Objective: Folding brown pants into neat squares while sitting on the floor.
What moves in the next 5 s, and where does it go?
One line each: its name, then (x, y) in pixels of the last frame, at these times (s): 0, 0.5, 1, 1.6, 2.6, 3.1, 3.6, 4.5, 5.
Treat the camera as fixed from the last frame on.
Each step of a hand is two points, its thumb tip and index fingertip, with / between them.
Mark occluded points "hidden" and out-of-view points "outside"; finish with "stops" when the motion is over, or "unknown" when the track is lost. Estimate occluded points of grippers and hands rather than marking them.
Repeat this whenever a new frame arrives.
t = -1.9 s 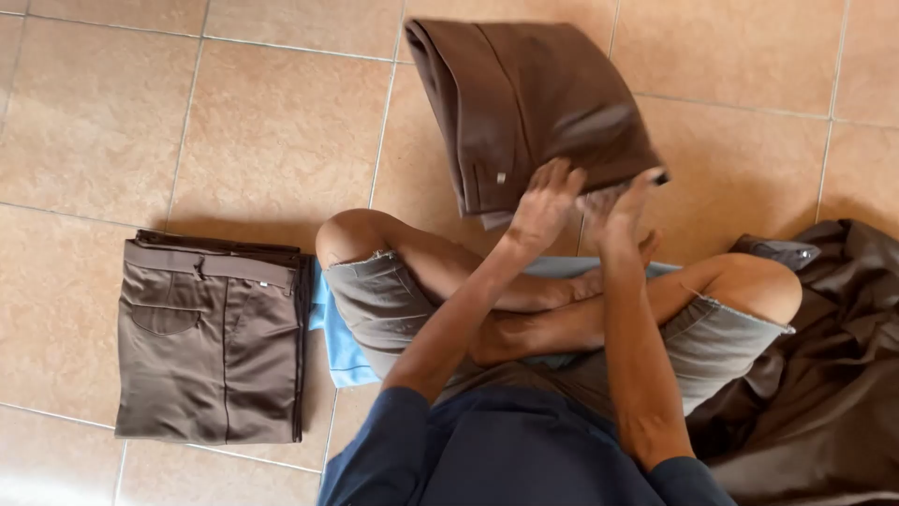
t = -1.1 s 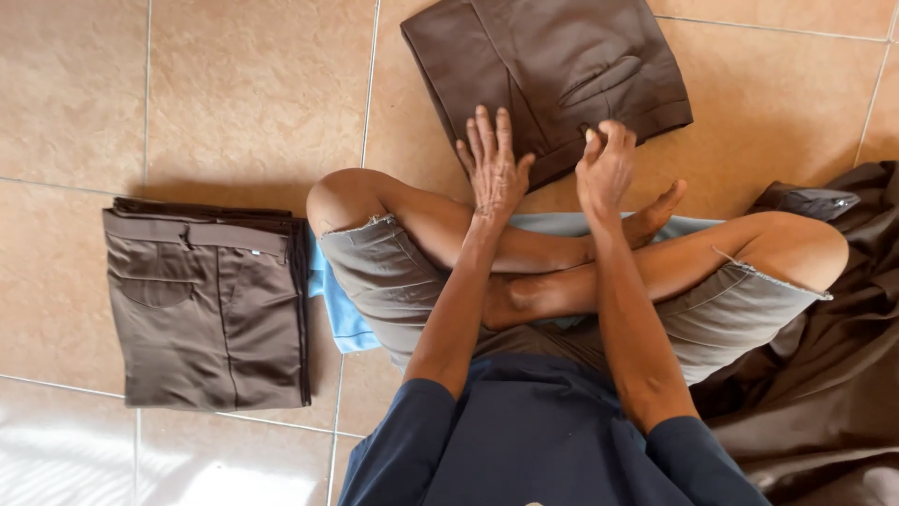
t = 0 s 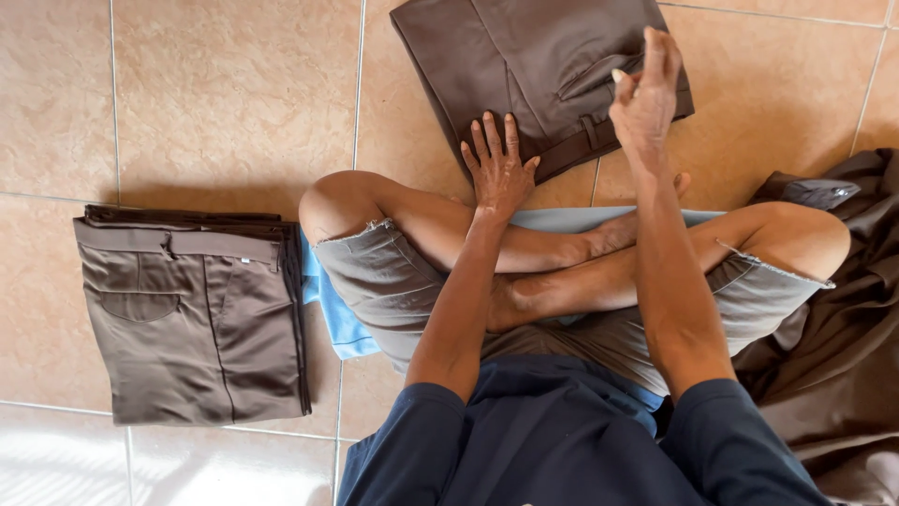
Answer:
folded brown pants: (537, 70) (537, 70) (537, 70) (588, 78) (533, 90) (531, 70) (520, 81) (532, 96) (532, 96)
left hand: (536, 158)/(507, 118) (538, 156)/(509, 114) (538, 158)/(509, 118) (471, 94)/(439, 84) (417, 109)/(403, 113) (504, 119)/(456, 82) (446, 135)/(423, 132) (452, 97)/(429, 78) (447, 112)/(425, 100)
right hand: (628, 78)/(649, 29) (611, 86)/(619, 79) (593, 86)/(597, 65) (655, 140)/(665, 141) (646, 103)/(675, 80) (651, 115)/(665, 112) (607, 118)/(631, 114) (603, 118)/(624, 117) (602, 121)/(632, 117)

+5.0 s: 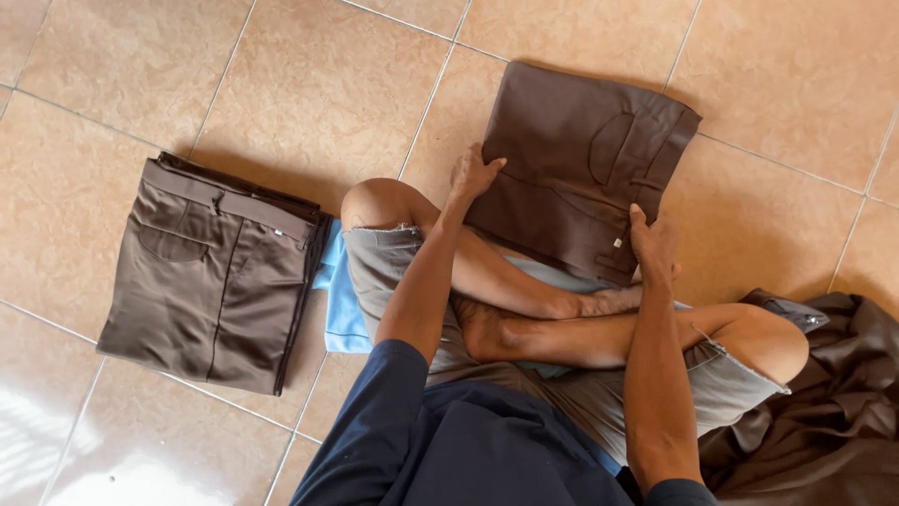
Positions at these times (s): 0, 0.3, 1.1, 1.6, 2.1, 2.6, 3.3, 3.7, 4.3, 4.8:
folded brown pants: (577, 171) (578, 178) (575, 131) (430, 101) (126, 236) (113, 334) (183, 307) stops
left hand: (504, 162)/(486, 148) (502, 159)/(486, 150) (481, 113)/(478, 101) (306, 122)/(296, 109) (25, 346)/outside (123, 424)/(127, 420) (151, 369)/(90, 408) (376, 149)/(333, 120) (846, 394)/(893, 339) outside
right hand: (636, 204)/(662, 209) (636, 207)/(658, 212) (661, 156)/(663, 142) (533, 86)/(522, 65) (206, 137)/(187, 117) (165, 251)/(154, 222) (235, 190)/(217, 154) (553, 141)/(590, 105) (876, 497)/outside outside

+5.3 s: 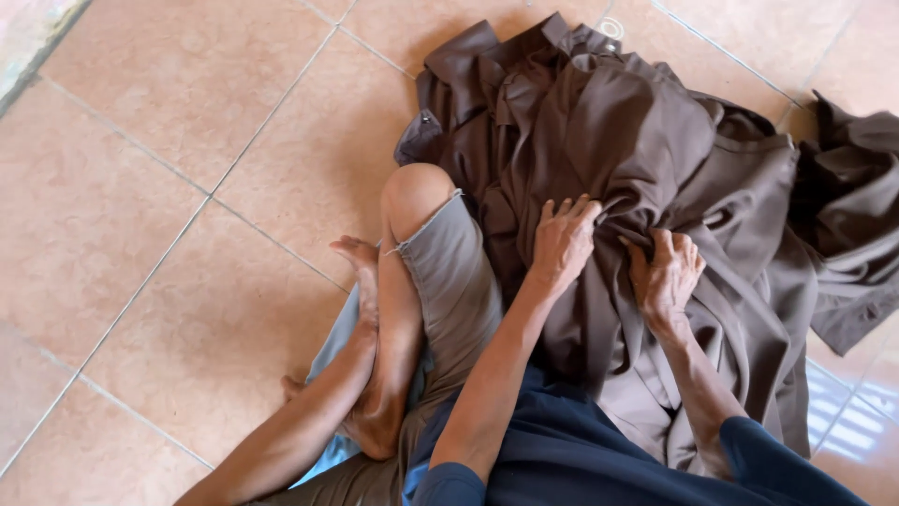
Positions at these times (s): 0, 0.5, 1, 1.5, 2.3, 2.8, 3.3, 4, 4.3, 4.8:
loose brown pants: (639, 197) (591, 211) (201, 370) (272, 315) (165, 431) (228, 328) (263, 301) (199, 373) (190, 403) (240, 419)
left hand: (589, 223)/(599, 208) (548, 228)/(556, 200) (144, 418)/(149, 420) (256, 356)/(257, 370) outside (220, 407)/(203, 408) (355, 352)/(343, 355) (261, 410)/(223, 402) (208, 404)/(195, 407) (269, 387)/(254, 385)
right hand: (625, 249)/(648, 234) (572, 224)/(583, 239) (163, 451)/(176, 434) (301, 350)/(283, 341) (238, 389)/(222, 371) (356, 390)/(335, 366) (337, 292)/(300, 267) (287, 294)/(295, 244) (312, 360)/(288, 332) (406, 324)/(377, 314)

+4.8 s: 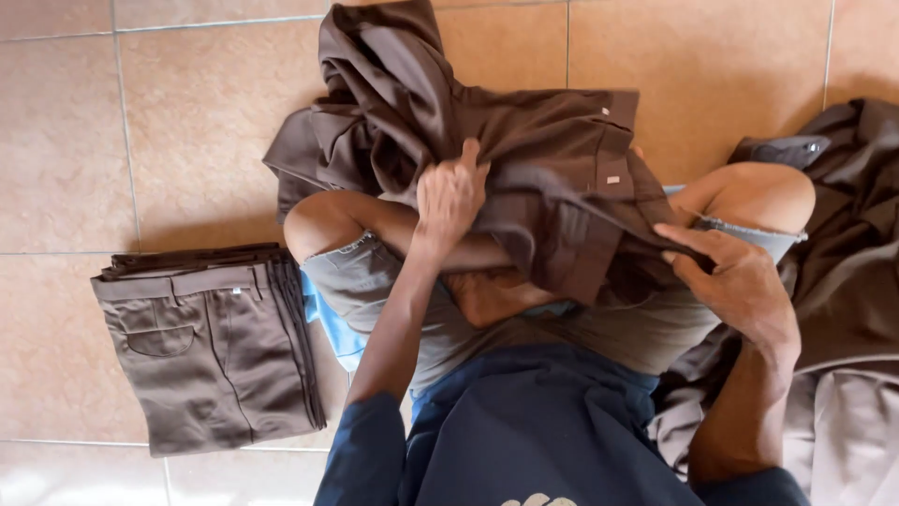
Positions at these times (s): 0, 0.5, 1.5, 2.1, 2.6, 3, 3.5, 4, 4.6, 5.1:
loose brown pants: (471, 162) (463, 178) (464, 181) (454, 198) (454, 202) (456, 203) (487, 201) (484, 203) (470, 218) (454, 226)
left hand: (485, 163)/(473, 147) (488, 242)/(479, 236) (499, 264)/(492, 244) (534, 279)/(533, 239) (541, 322)/(535, 249) (526, 297)/(529, 260) (383, 213)/(385, 200) (398, 206)/(398, 202) (571, 284)/(567, 260) (528, 261)/(535, 238)
right hand: (669, 266)/(662, 233) (574, 181)/(604, 179) (581, 181)/(579, 157) (557, 278)/(552, 264) (558, 305)/(547, 293) (551, 287)/(549, 264) (648, 272)/(688, 235) (571, 319)/(596, 314) (586, 285)/(582, 274) (562, 295)/(555, 277)

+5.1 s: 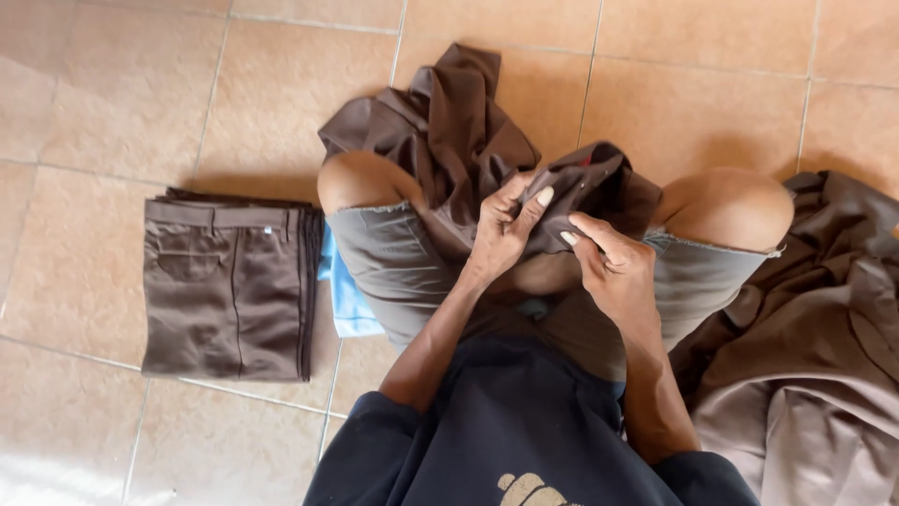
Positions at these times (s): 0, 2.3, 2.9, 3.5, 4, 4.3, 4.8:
loose brown pants: (492, 162) (536, 55) (572, 94) (560, 64) (544, 70) (543, 61) (548, 78)
left hand: (549, 196)/(558, 176) outside (402, 112)/(392, 123) (344, 62)/(336, 66) (367, 100)/(361, 103) (364, 99)/(361, 105) (344, 97)/(340, 105)
right hand: (573, 236)/(569, 217) (591, 134)/(597, 133) (632, 156)/(658, 156) (735, 141)/(741, 136) (590, 96)/(584, 92) (620, 83)/(630, 32) (623, 131)/(633, 98)

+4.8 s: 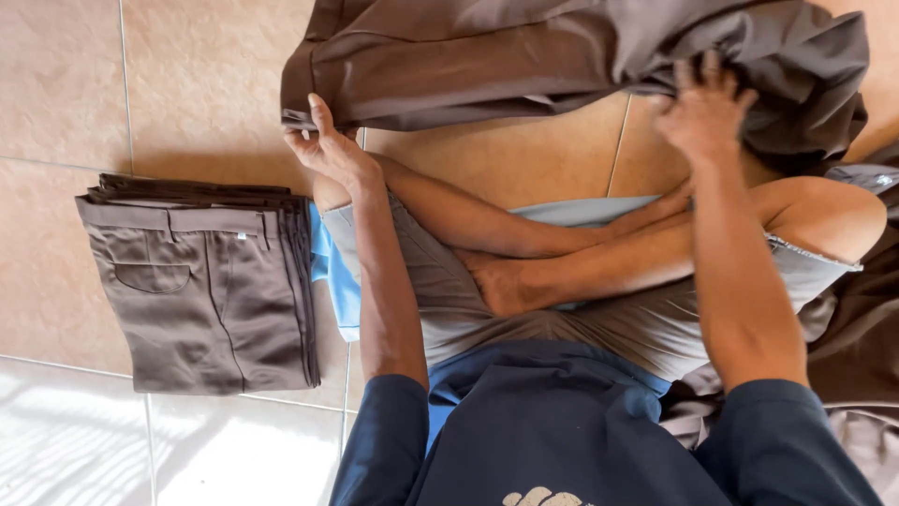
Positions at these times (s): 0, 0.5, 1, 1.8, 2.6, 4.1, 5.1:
loose brown pants: (576, 53) (589, 59) (580, 63) (563, 91) (551, 83) (590, 78) (568, 77)
right hand: (662, 106)/(679, 60) (663, 76)/(667, 71) (588, 115)/(579, 80) (561, 179)/(562, 162) (524, 161)/(533, 142) (767, 142)/(738, 124) (708, 45)/(717, 28)

